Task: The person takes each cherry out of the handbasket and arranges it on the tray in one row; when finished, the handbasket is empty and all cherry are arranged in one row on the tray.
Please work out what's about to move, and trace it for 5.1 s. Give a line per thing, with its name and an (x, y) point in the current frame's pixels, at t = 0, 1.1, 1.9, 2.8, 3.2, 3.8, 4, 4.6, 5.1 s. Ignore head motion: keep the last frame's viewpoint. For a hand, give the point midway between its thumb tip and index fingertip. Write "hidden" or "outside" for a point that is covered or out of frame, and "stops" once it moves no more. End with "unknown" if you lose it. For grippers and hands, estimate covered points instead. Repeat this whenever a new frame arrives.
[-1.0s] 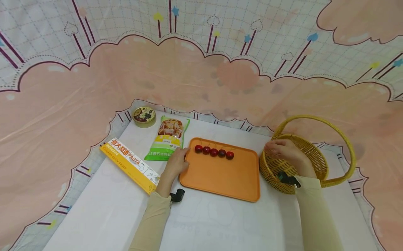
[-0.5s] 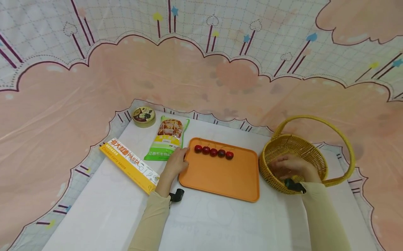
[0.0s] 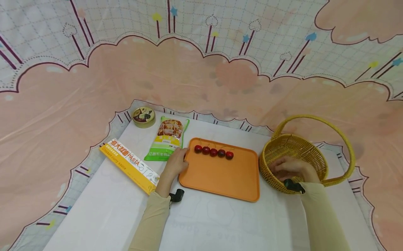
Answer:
red cherry: hidden (271, 164) (267, 150) (239, 148) (239, 153) (237, 156) stops
right hand: (266, 170) (266, 161) (264, 149) (237, 145) (236, 150) (234, 154) stops

